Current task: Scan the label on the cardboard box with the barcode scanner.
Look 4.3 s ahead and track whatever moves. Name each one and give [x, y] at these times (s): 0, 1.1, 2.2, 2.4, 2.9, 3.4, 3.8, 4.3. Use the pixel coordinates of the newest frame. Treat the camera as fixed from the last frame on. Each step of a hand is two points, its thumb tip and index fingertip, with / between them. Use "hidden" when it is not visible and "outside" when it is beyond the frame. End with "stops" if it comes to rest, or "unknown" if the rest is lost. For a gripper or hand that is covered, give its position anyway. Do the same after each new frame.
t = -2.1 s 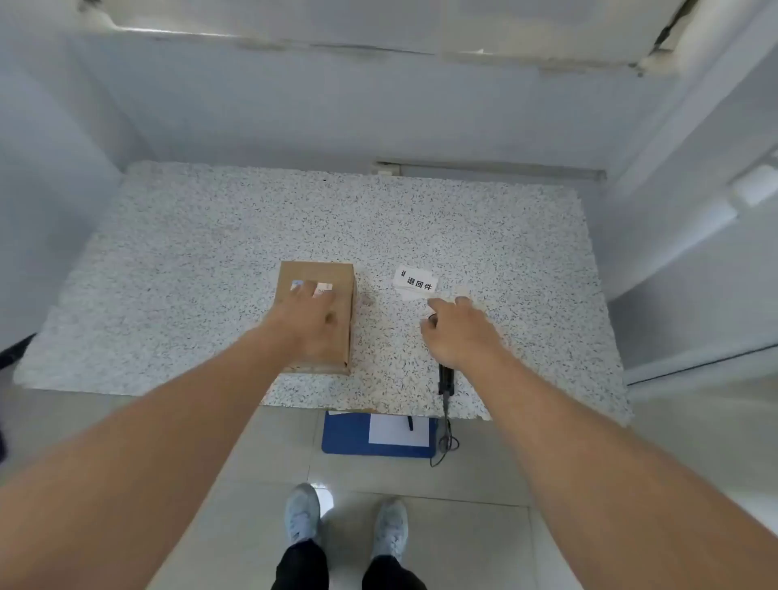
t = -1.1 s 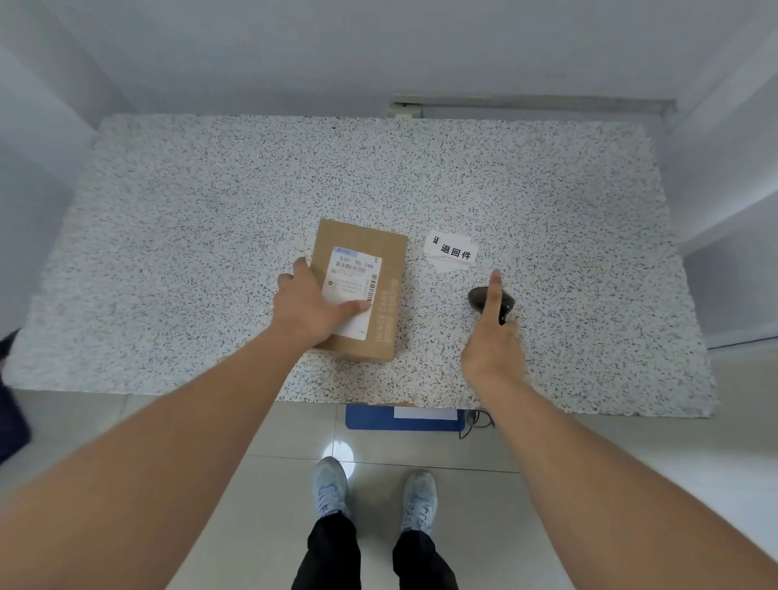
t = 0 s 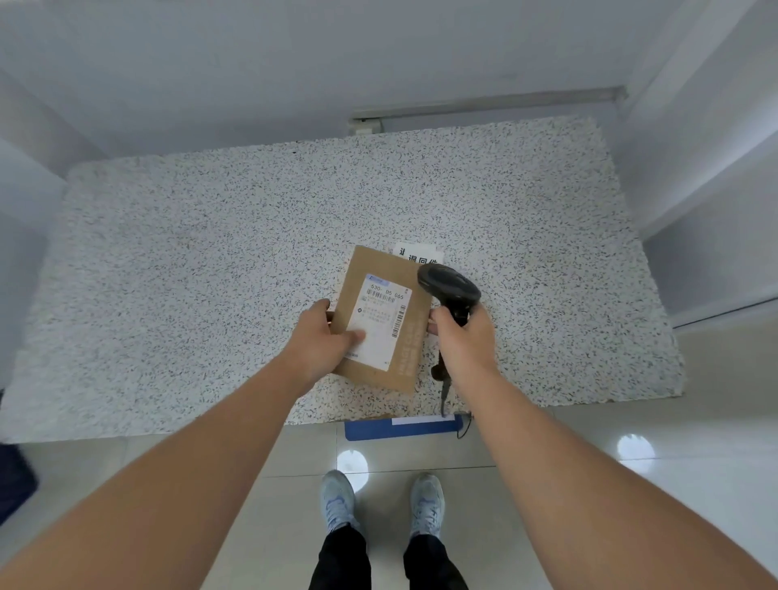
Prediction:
brown cardboard box: [382, 319] [358, 273] [365, 287] [364, 300] [361, 307] [356, 313] stops
black barcode scanner: [451, 309] [417, 264] [469, 285] [482, 296] [484, 313] [474, 317] [432, 284] [409, 450]
left hand: [361, 332]/[343, 307] [353, 300]/[307, 234] [352, 314]/[316, 254] [348, 325]/[318, 264] [340, 329]/[317, 275] [333, 337]/[310, 288] [336, 302]/[299, 246] [394, 234]/[394, 231]
right hand: [435, 309]/[440, 297] [407, 282]/[408, 296] [444, 297]/[462, 289] [459, 304]/[471, 302] [460, 320]/[477, 325] [451, 327]/[486, 330] [455, 286]/[482, 285] [449, 261]/[450, 254]

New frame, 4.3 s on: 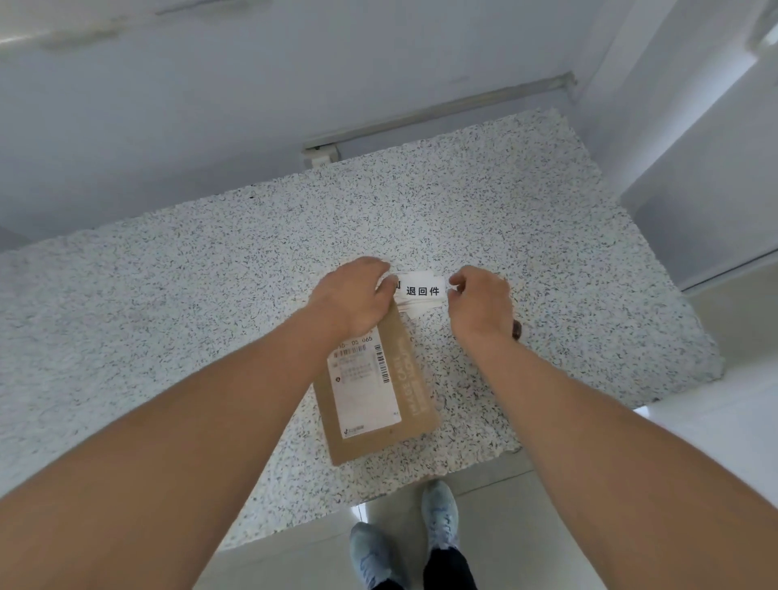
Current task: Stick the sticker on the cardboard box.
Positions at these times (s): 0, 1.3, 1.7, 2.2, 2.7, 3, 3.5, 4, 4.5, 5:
white sticker with black characters: [422, 288] [407, 267] [383, 283] [351, 281] [360, 284] [362, 282] [375, 277] [373, 288] [386, 287] [417, 284]
left hand: [394, 273]/[389, 267] [382, 246]/[384, 249] [337, 277]/[347, 284] [289, 300]/[304, 295] [278, 303]/[295, 300] [286, 299]/[296, 300] [299, 286]/[310, 295] [316, 273]/[325, 287] [349, 272]/[357, 292] [352, 264]/[346, 278]
right hand: [456, 288]/[455, 279] [428, 258]/[421, 260] [404, 255]/[402, 259] [378, 241]/[376, 253] [387, 241]/[384, 250] [392, 239]/[391, 254] [405, 233]/[405, 241] [356, 279]/[366, 268] [373, 285]/[374, 281] [409, 253]/[403, 262]

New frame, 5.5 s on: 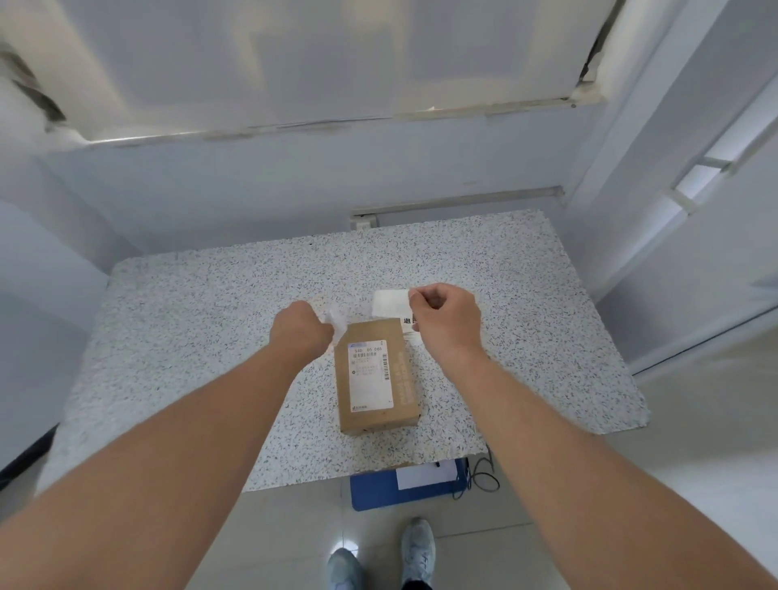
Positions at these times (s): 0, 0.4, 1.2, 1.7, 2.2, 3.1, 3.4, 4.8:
white sticker with black characters: [393, 303] [376, 330] [372, 347] [360, 343] [364, 345] [375, 335] [372, 334] [366, 331]
translucent sticker backing paper: [337, 324] [298, 341] [298, 380] [298, 404] stops
left hand: [320, 328]/[311, 332] [298, 350]/[287, 357] [288, 366]/[303, 360] [347, 339]/[348, 345] [361, 348]/[363, 341] [354, 340]/[353, 335] [354, 340]/[354, 335] [350, 327]/[350, 331]
right hand: [414, 294]/[410, 300] [385, 321]/[382, 326] [377, 339]/[375, 346] [367, 338]/[367, 342] [367, 335]/[362, 336] [396, 334]/[393, 341] [390, 328]/[390, 337] [382, 323]/[385, 326]

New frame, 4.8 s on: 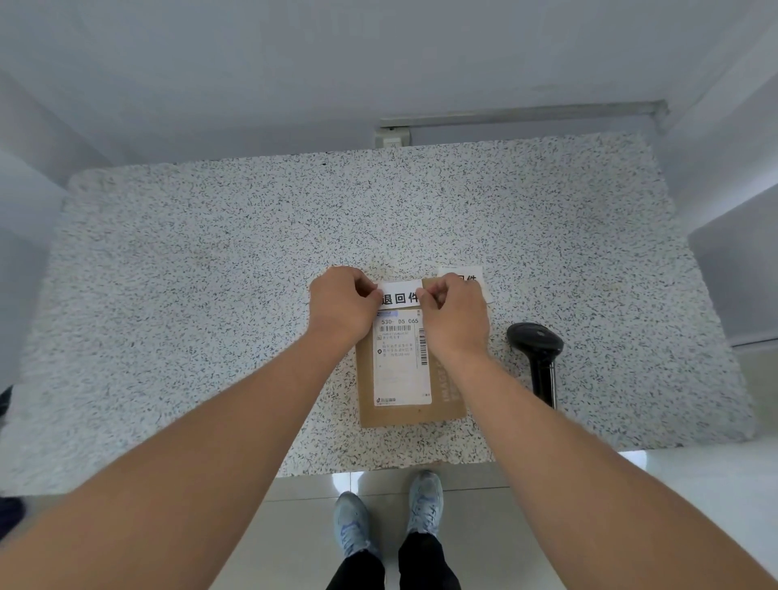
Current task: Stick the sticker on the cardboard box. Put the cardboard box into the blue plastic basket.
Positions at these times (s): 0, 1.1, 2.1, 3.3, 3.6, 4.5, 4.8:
brown cardboard box: [408, 353] [408, 353] [408, 353] [404, 346] [396, 326] hidden hidden
white sticker with black characters: [400, 294] [400, 295] [399, 295] [402, 296] [395, 263] hidden hidden
left hand: [379, 289]/[378, 294] [374, 273]/[356, 281] [370, 301]/[351, 302] [394, 395]/[375, 335] [378, 385]/[358, 310] unknown
right hand: [422, 285]/[426, 290] [417, 271]/[436, 286] [431, 298]/[439, 295] [415, 389]/[429, 343] [406, 382]/[436, 322] unknown

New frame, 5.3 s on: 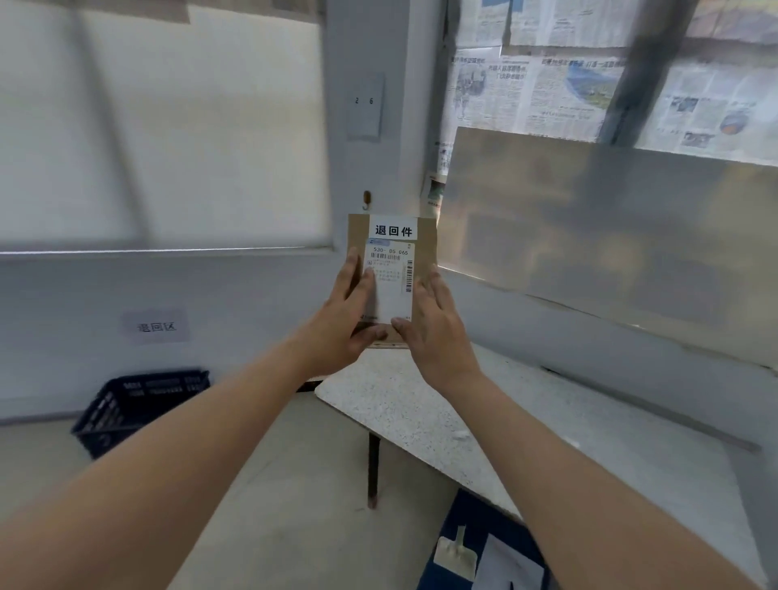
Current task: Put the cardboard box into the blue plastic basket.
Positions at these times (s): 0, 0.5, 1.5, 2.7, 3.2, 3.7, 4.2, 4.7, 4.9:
brown cardboard box: [390, 280] [169, 307] [82, 316] [5, 326] [21, 322] [33, 323] [79, 349] [116, 380] [124, 392]
white sticker with black characters: [394, 228] [157, 251] [68, 277] [2, 294] [21, 295] [37, 298] [85, 326] [120, 360] [127, 373]
left hand: [382, 327]/[365, 263] [151, 357]/[130, 293] [78, 340]/[52, 305] outside outside/[4, 309] [5, 322]/[21, 310] [60, 350]/[70, 339] [99, 385]/[108, 370] [108, 398]/[116, 383]
right hand: [397, 318]/[417, 274] [172, 344]/[192, 297] [89, 329]/[101, 299] outside/[21, 314] [9, 323]/[34, 311] [16, 323]/[42, 314] [69, 349]/[88, 340] [105, 385]/[121, 375] [115, 399]/[130, 386]

